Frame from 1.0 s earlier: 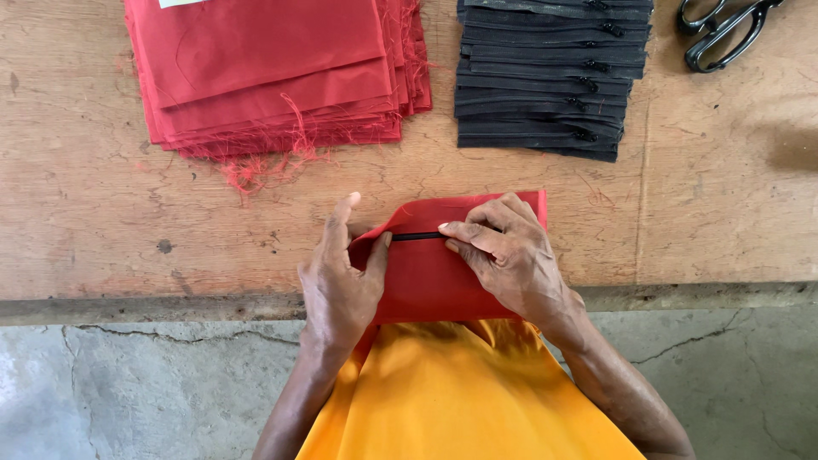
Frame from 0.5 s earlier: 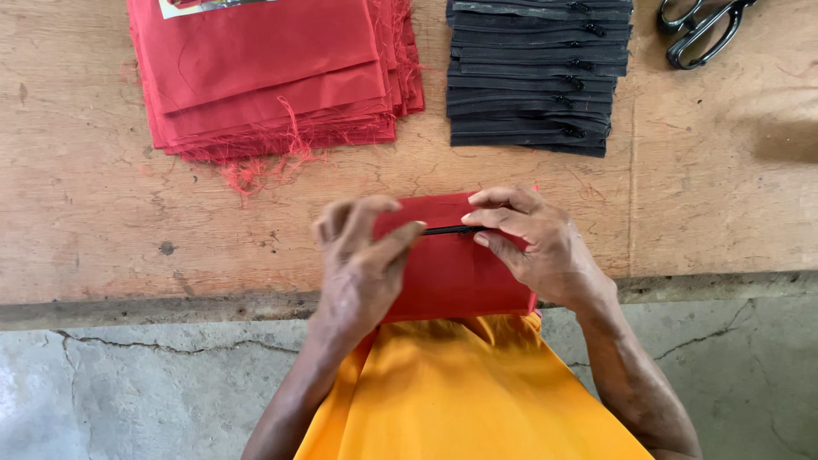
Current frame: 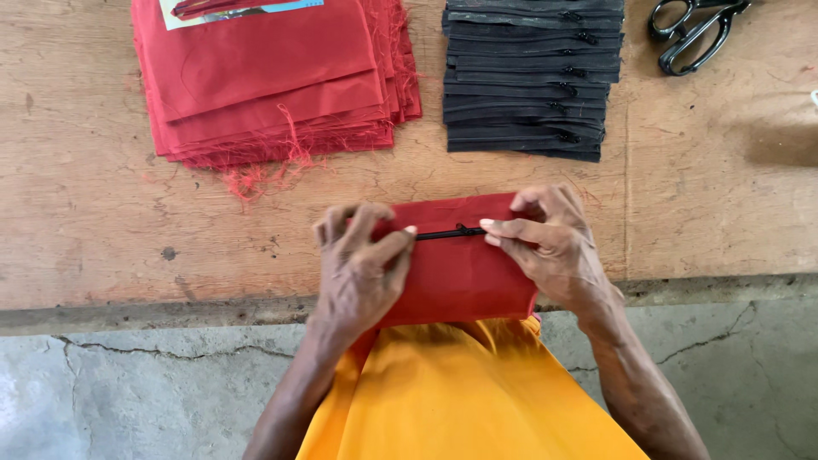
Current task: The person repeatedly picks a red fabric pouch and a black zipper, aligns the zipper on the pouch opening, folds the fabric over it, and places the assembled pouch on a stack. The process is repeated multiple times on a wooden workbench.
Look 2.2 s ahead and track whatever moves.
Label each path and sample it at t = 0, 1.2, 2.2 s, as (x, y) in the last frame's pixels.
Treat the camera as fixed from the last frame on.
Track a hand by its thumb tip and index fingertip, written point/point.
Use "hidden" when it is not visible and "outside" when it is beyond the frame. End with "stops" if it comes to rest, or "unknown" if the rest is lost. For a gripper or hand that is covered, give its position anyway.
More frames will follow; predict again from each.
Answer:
red fabric pouch with black zipper: (454, 259) (461, 267) (550, 331)
left hand: (410, 244)/(410, 238) (461, 244)/(477, 226) (508, 315)/(547, 295)
right hand: (481, 235)/(476, 218) (497, 234)/(493, 221) (587, 317)/(596, 304)

